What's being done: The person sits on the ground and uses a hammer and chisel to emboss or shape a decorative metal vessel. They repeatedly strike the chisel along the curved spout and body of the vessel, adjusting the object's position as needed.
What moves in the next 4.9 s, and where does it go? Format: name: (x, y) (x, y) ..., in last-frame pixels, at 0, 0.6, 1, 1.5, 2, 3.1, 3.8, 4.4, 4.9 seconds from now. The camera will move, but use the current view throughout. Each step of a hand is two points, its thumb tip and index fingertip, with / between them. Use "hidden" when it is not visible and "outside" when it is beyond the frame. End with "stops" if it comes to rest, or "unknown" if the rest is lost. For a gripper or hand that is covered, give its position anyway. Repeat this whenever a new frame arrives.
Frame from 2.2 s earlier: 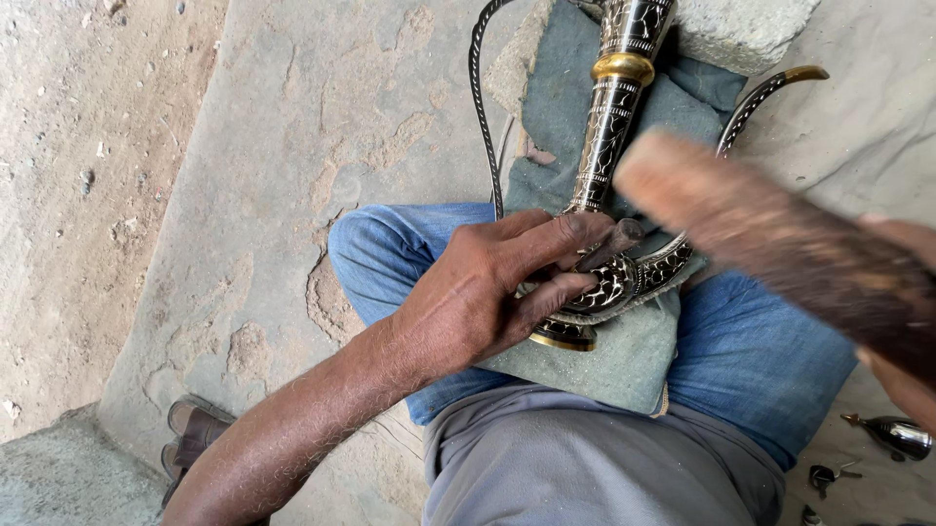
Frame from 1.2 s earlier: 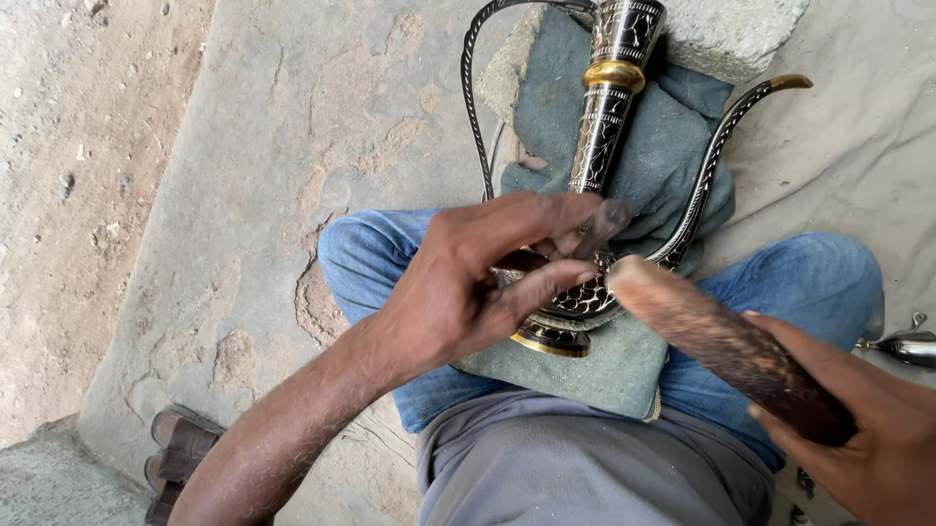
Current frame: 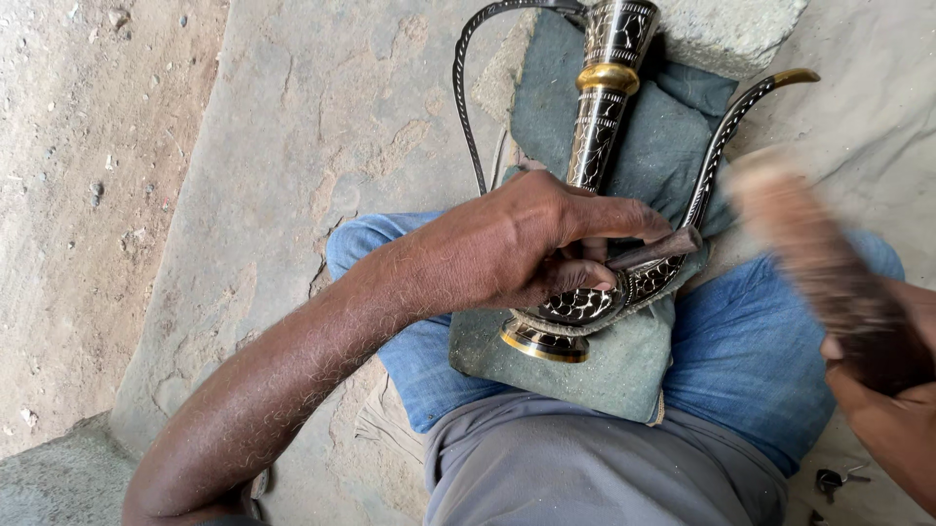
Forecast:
small steel chisel: (646, 254) (653, 251) (642, 233) (631, 224) (634, 223) (630, 261) (637, 263) stops
wooden mallet stick: (826, 278) (916, 335) (896, 300) (896, 209) (922, 286) (867, 244) (851, 265) (852, 265) (888, 257)
left hand: (624, 284)/(674, 228) (625, 284)/(683, 226) (624, 273)/(663, 219) (612, 269)/(644, 198) (607, 271)/(641, 198) (607, 302)/(633, 233) (612, 302)/(641, 233) (615, 303)/(654, 238) (611, 295)/(645, 232)
right hand: (842, 367)/(847, 338) (851, 347)/(865, 340) (826, 372)/(854, 323) (848, 343)/(865, 326) (859, 319)/(875, 307) (865, 356)/(873, 325) (855, 356)/(867, 315) (853, 357)/(866, 323) (847, 349)/(859, 346)

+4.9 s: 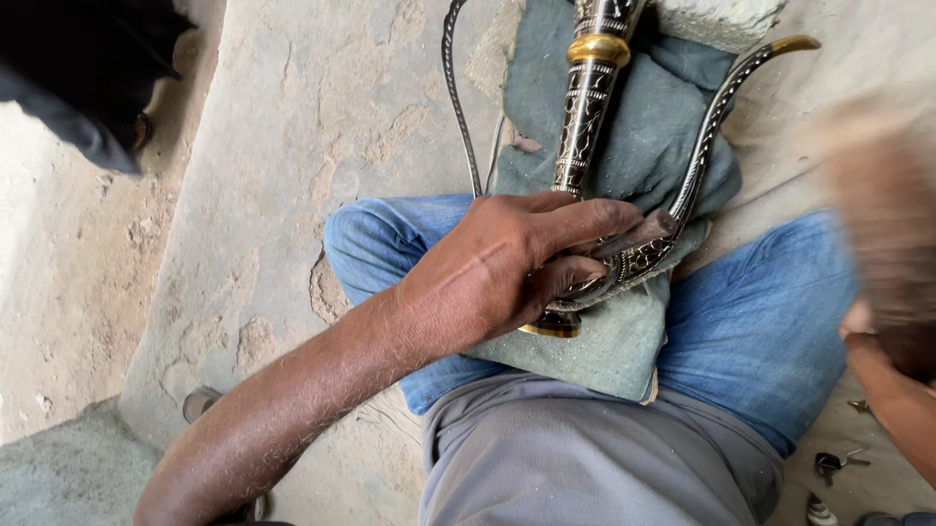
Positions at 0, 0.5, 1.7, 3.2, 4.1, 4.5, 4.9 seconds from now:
small steel chisel: (632, 238) (638, 240) (635, 247) (644, 249) (600, 206) (630, 229) (628, 244)
wooden mallet stick: (892, 241) (928, 336) (883, 265) (868, 284) (928, 351) (875, 247) (852, 277)
left hand: (603, 274)/(638, 209) (607, 277)/(639, 211) (610, 283)/(650, 222) (604, 286)/(654, 222) (588, 257)/(602, 193) (596, 271)/(636, 217) (606, 278)/(654, 212)
right hand: (849, 334)/(861, 331) (870, 321)/(883, 333) (877, 336)/(900, 322) (881, 351)/(889, 357) (852, 349)/(876, 337) (881, 341)/(891, 338) (866, 341)/(875, 326)

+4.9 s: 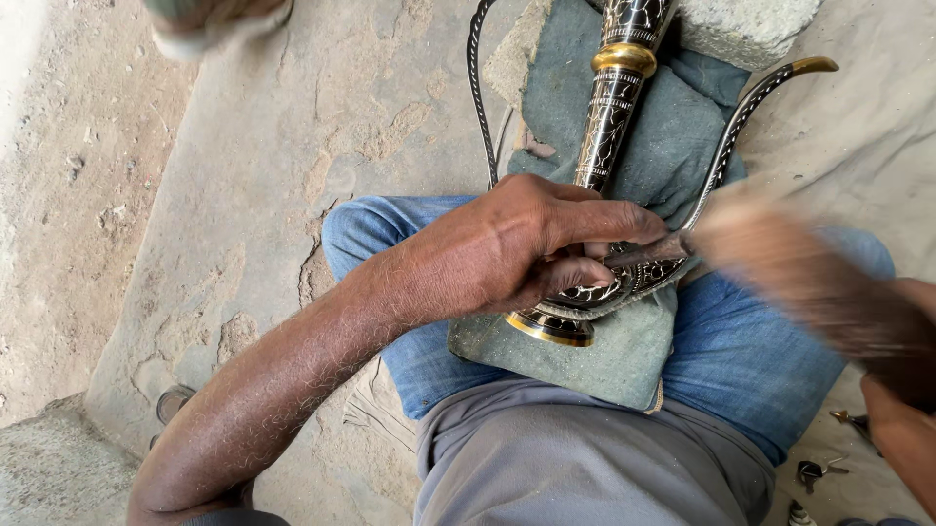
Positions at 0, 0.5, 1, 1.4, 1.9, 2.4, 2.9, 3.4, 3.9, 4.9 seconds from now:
engraved black and brass ewer: (582, 226) (582, 226) (582, 226) (582, 226) (582, 226) (582, 226) (582, 226) (582, 226) (582, 226) (675, 322)
small steel chisel: (643, 254) (653, 253) (661, 248) (656, 251) (656, 244) (640, 217) (631, 209) (624, 218) (446, 163) (883, 467)
wooden mallet stick: (834, 292) (913, 329) (870, 285) (881, 280) (916, 278) (801, 297) (902, 357) (808, 276) (708, 404) (708, 404)
left hand: (620, 287)/(670, 223) (615, 282)/(664, 227) (601, 271)/(662, 224) (614, 277)/(673, 228) (636, 264)/(679, 216) (616, 262)/(652, 187) (612, 259)/(641, 185) (619, 255)/(656, 187) (474, 169)/(467, 151) (832, 441)/(845, 415)
right hand: (844, 353)/(853, 340) (832, 347)/(842, 339) (822, 367)/(837, 370) (841, 351)/(841, 361) (853, 340)/(862, 332) (786, 366)/(812, 312) (869, 320)/(879, 329) (799, 358)/(823, 304) (704, 313)/(712, 277) (728, 212)/(656, 194)

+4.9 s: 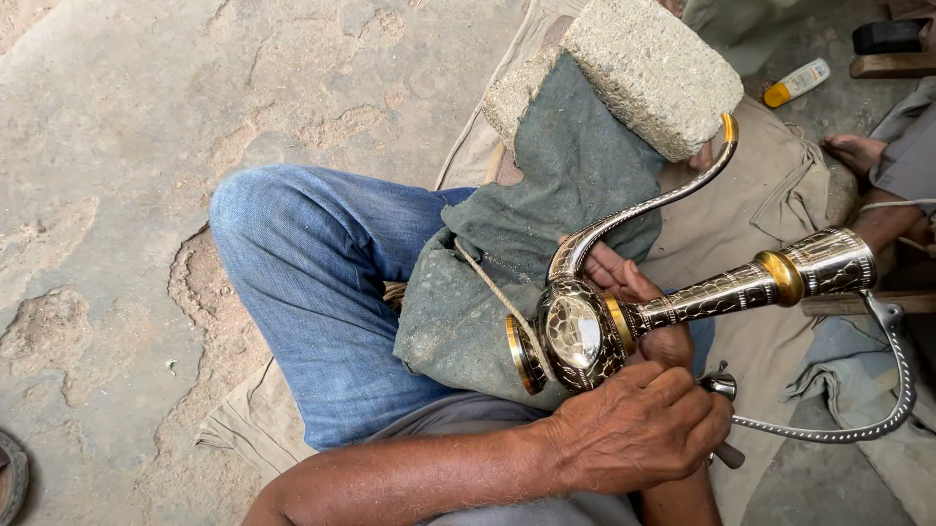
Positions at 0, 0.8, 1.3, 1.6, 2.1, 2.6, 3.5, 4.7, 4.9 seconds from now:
engraved black and brass ewer: (622, 324) (491, 236) (538, 276) (555, 261) (576, 276) (579, 286) (567, 264) stops
small steel chisel: (722, 451) (375, 170) (425, 322) (460, 322) (340, 202) (354, 166) (373, 118) (634, 179) (653, 196)
wooden mallet stick: (632, 396) (632, 396) (632, 396) (632, 396) hidden hidden hidden (724, 372) (727, 356)
left hand: (691, 435)/(700, 414) (408, 166)/(426, 160) (447, 314)/(454, 311) (481, 313)/(489, 313) (373, 193)/(392, 189) (490, 160)/(491, 169) (388, 135)/(395, 108) (604, 208)/(645, 173) (624, 223)/(674, 186)
right hand: (631, 258)/(574, 238) (553, 274)/(547, 248) (598, 243)/(591, 212) (602, 211)/(598, 183) (614, 245)/(616, 209) (620, 251)/(618, 222) (617, 258)/(616, 237) (650, 402)/(687, 371) (656, 404)/(682, 379)

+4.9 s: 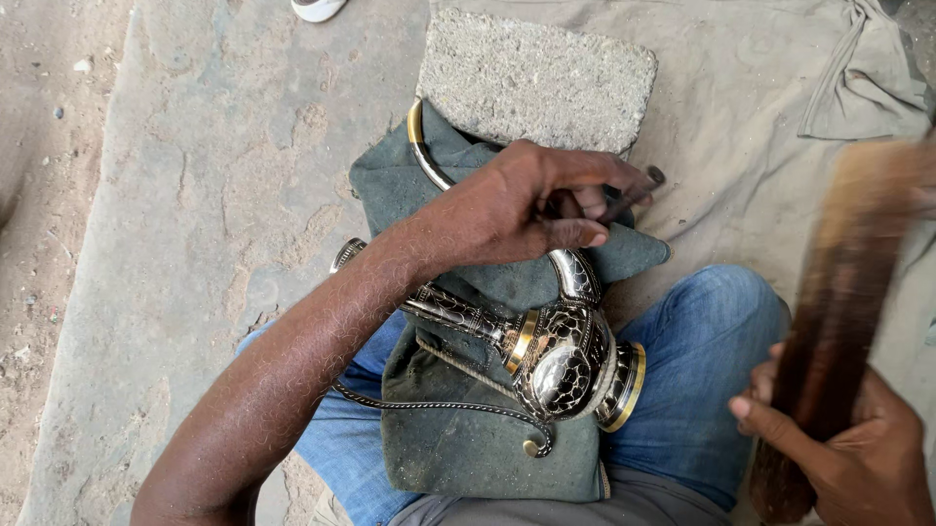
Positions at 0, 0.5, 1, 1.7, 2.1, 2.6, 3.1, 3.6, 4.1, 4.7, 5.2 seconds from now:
small steel chisel: (626, 200) (648, 239) (642, 243) (643, 249) (643, 254) (640, 262) (641, 244) (645, 253) (646, 259) (646, 260) (652, 268)
wooden mallet stick: (831, 321) (855, 334) (852, 340) (851, 363) (795, 360) (747, 370) (833, 352) (775, 352) (776, 355) (752, 364) (749, 370)
left hand: (604, 244)/(647, 180) (614, 267)/(668, 212) (614, 269)/(674, 217) (606, 274)/(674, 226) (606, 279)/(671, 236) (607, 282)/(675, 246) (610, 277)/(661, 231) (614, 280)/(676, 231) (611, 282)/(666, 237) (618, 286)/(682, 235) (627, 289)/(683, 249)
right hand: (753, 403)/(780, 362) (751, 419)/(779, 377) (744, 424)/(773, 384) (736, 427)/(763, 384) (740, 441)/(760, 397) (721, 445)/(749, 397) (736, 435)/(755, 398) (738, 441)/(766, 400) (745, 440)/(767, 398) (746, 449)/(753, 427) (703, 460)/(721, 412)

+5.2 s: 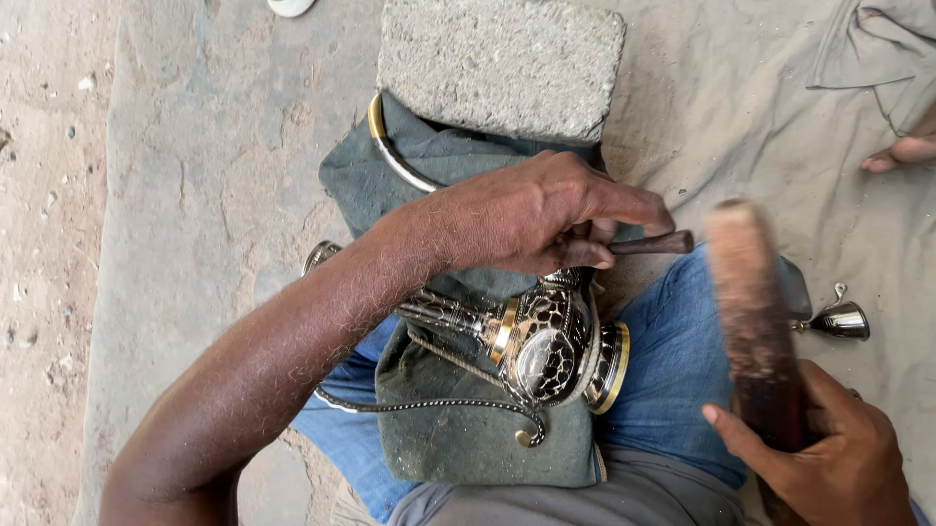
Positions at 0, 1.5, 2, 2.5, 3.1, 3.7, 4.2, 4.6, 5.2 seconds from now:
small steel chisel: (643, 245) (645, 250) (648, 253) (644, 237) (632, 253) (633, 268) (637, 269) (640, 267) (644, 260)
wooden mallet stick: (758, 343) (762, 311) (793, 313) (847, 364) (886, 367) (887, 367) (794, 328) (791, 320) (832, 313)
left hand: (619, 269)/(675, 224) (633, 282)/(700, 223) (619, 278)/(684, 223) (623, 265)/(676, 221) (601, 276)/(652, 232) (606, 291)/(656, 255) (601, 293)/(657, 252) (603, 289)/(663, 246) (599, 286)/(662, 247)
right hand: (717, 436)/(734, 386) (751, 384)/(775, 341) (759, 376)/(787, 345) (756, 373)/(783, 363) (804, 371)/(819, 358) (810, 374)/(841, 348) (809, 373)/(830, 355) (815, 380)/(837, 364) (801, 371)/(827, 348)

